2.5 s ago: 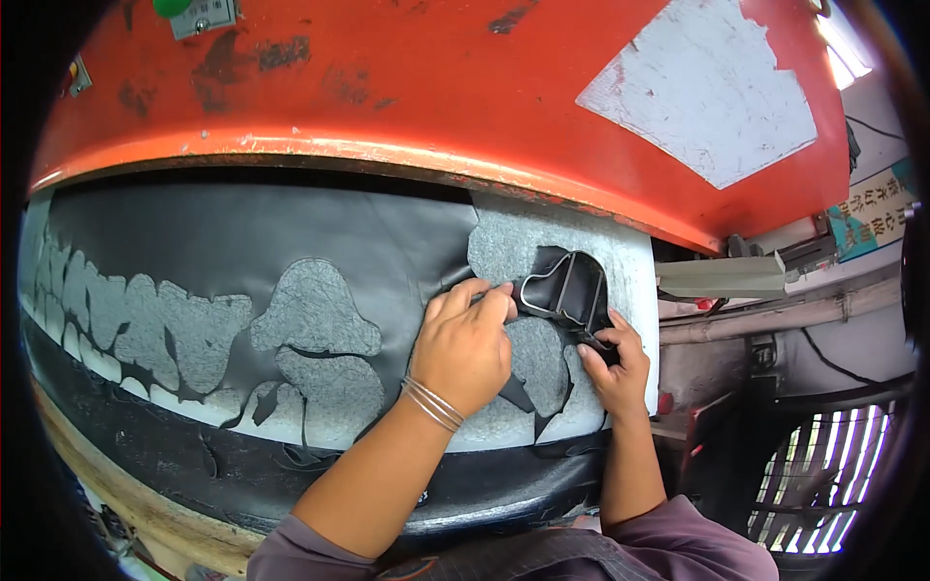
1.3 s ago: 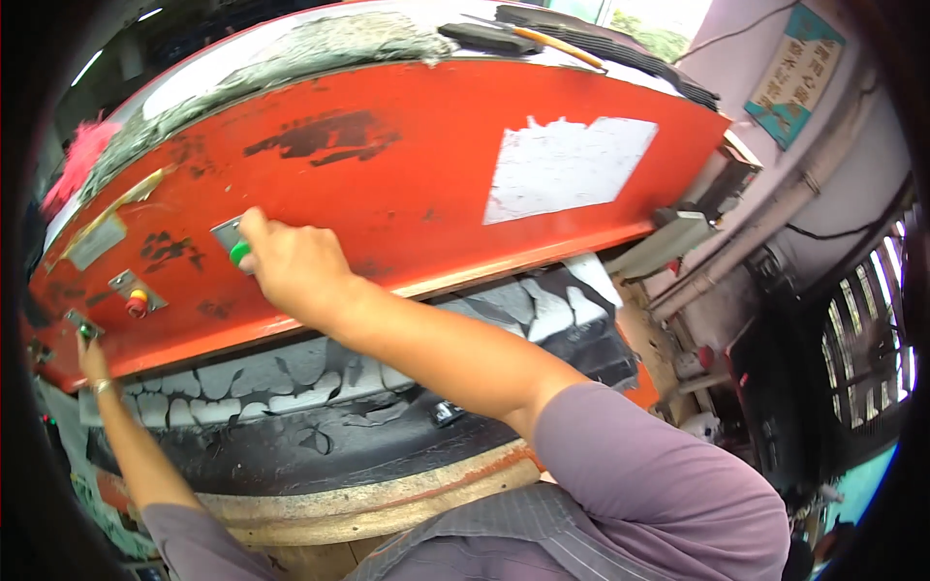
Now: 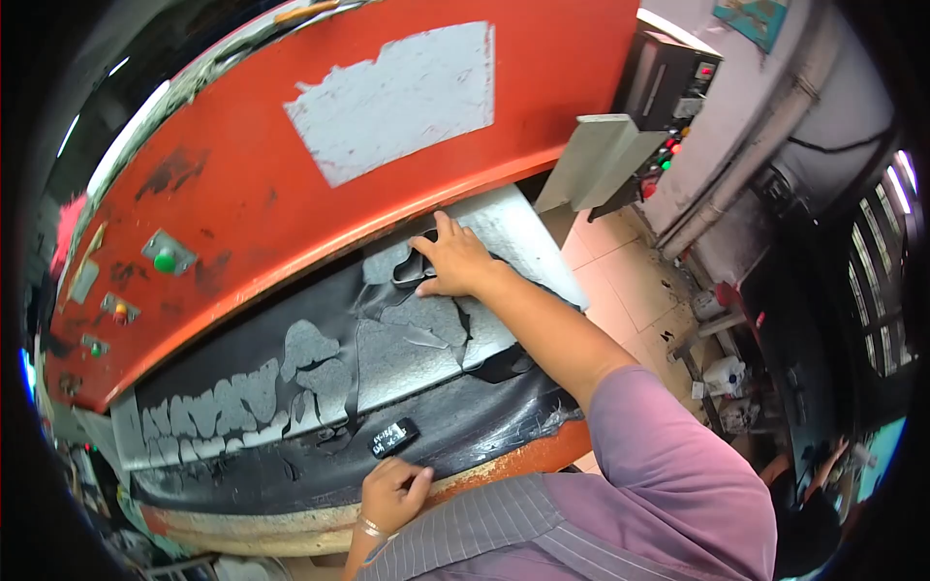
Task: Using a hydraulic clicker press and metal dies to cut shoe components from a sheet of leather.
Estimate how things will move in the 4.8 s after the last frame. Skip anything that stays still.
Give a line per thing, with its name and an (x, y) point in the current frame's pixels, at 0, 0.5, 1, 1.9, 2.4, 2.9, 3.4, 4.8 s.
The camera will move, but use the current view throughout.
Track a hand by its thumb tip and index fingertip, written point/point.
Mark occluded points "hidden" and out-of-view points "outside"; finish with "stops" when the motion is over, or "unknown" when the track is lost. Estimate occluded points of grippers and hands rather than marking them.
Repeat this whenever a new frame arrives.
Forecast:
large metal cutting die: (417, 264) (520, 309) (470, 464) stops
small metal cutting die: (392, 437) (392, 437) (392, 437) (499, 292) (510, 265) (520, 265) (523, 261) hidden
bunch of cut black leather pieces: hidden hidden (401, 507) (402, 535) (415, 539) (398, 481) (364, 489) (295, 482)
left hand: (428, 473)/(423, 478) (473, 448)/(457, 421) (394, 522)/(386, 517) (381, 563)/(352, 514) (373, 563)/(390, 530) (381, 469)/(389, 468) (341, 464)/(348, 474) (308, 483)/(309, 481)
right hand: (423, 291)/(415, 244) (515, 336)/(515, 303) (487, 487)/(494, 454) (512, 299)/(483, 293) (516, 300)/(519, 244) (519, 303)/(530, 285) (522, 296)/(534, 283) (389, 500)/(384, 488)

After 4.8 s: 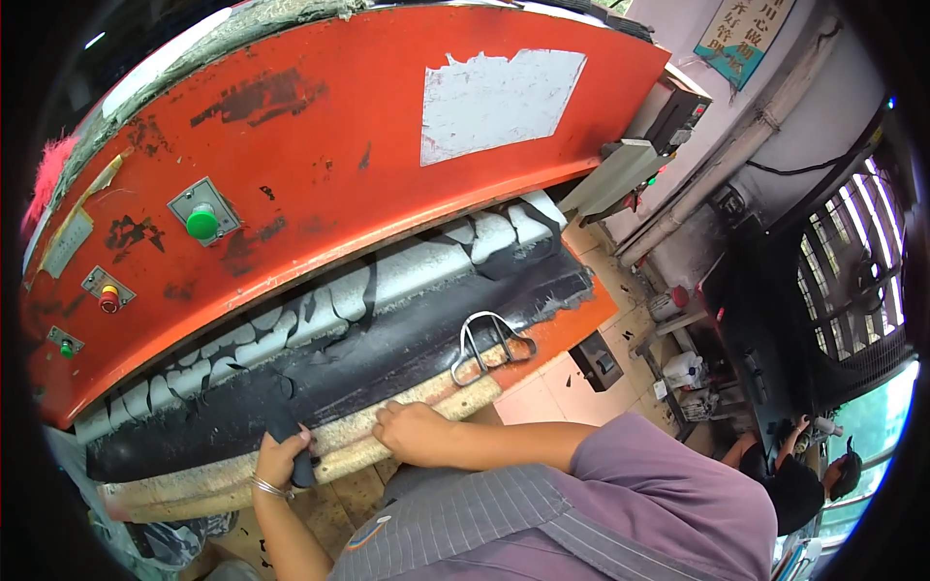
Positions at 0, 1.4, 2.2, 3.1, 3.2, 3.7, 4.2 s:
small metal cutting die: hidden (389, 255) hidden (359, 239) (350, 235) (354, 334) (373, 198)
bunch of cut black leather pieces: (288, 436) (415, 364) (114, 409) (321, 462) (306, 425) (344, 359) (342, 367)
left hand: (304, 436)/(304, 434) (432, 374)/(421, 357) (102, 383)/(99, 372) (342, 455)/(339, 453) (332, 431)/(324, 430) (355, 354)/(354, 341) (345, 364)/(346, 355)
right hand: (397, 444)/(390, 432) (391, 280)/(386, 241) (249, 287)/(268, 257) (369, 358)/(377, 325) (350, 271)/(361, 240) (368, 361)/(362, 347) (386, 209)/(379, 181)

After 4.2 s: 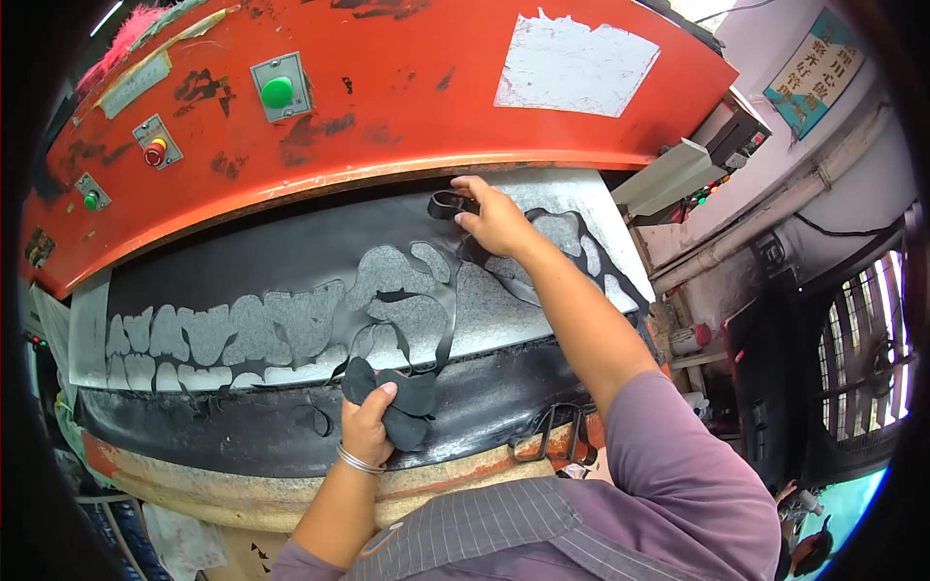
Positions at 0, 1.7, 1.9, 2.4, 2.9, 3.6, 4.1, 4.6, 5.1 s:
large metal cutting die: (555, 436) (555, 436) (555, 436) (555, 436) (555, 436) (555, 436) (571, 431) (423, 399) (132, 336)
black leather sheet: (312, 259) (312, 259) (274, 293) (272, 293) (303, 279) (315, 286) (264, 332) stops
bunch of cut black leather pieces: (392, 402) outside outside hidden hidden hidden hidden hidden hidden
left hand: (389, 387)/(389, 375) outside outside (139, 317)/(133, 322) (125, 295)/(118, 309) (116, 322)/(105, 335) (225, 453)/(210, 414) (141, 414)/(140, 399) (144, 382)/(141, 365)
right hand: (461, 220)/(458, 186) (536, 162)/(542, 131) (511, 219)/(526, 192) (514, 243)/(547, 243) (503, 251)/(530, 256) (564, 318)/(580, 307) (596, 427)/(609, 394) (477, 400)/(488, 367) (149, 331)/(160, 313)

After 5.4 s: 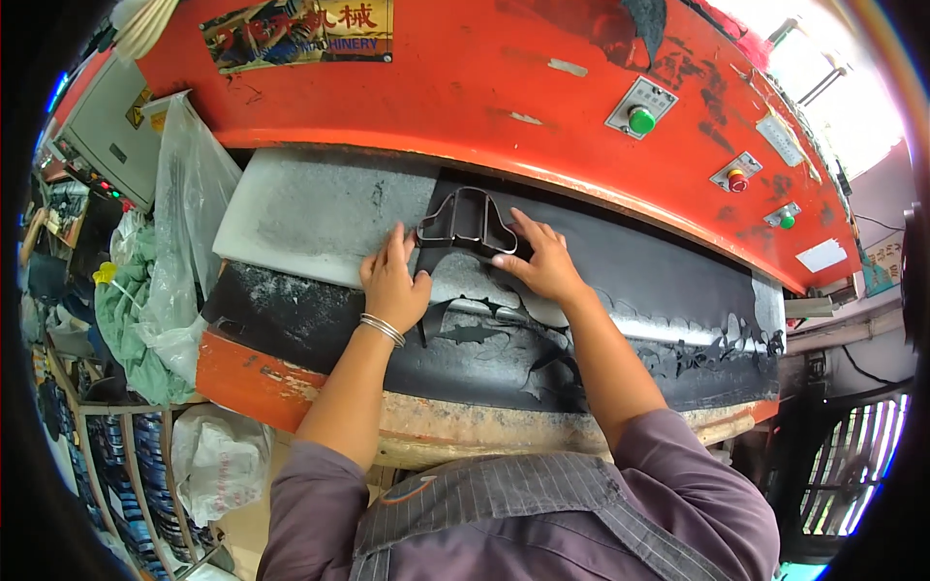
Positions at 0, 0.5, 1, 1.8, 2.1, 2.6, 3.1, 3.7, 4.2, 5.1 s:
large metal cutting die: (466, 225) (470, 229) (490, 245) hidden hidden (437, 233) (535, 233) (534, 234) hidden hidden
left hand: (419, 275)/(397, 223) (417, 280)/(400, 228) (482, 264)/(473, 236) (516, 418)/(496, 423) (532, 424)/(517, 424) (474, 396)/(479, 353) (502, 260)/(484, 210) (494, 266)/(478, 208) (679, 204)/(668, 205) (633, 351)/(601, 357)
right hand: (499, 252)/(514, 214) (504, 269)/(513, 230) (652, 277)/(683, 247) (830, 251)/(835, 234) (591, 264)/(586, 235) (447, 220)/(443, 219) (568, 234)/(581, 212) (550, 274)/(568, 235) (814, 251)/(818, 248) (747, 318)/(759, 294)

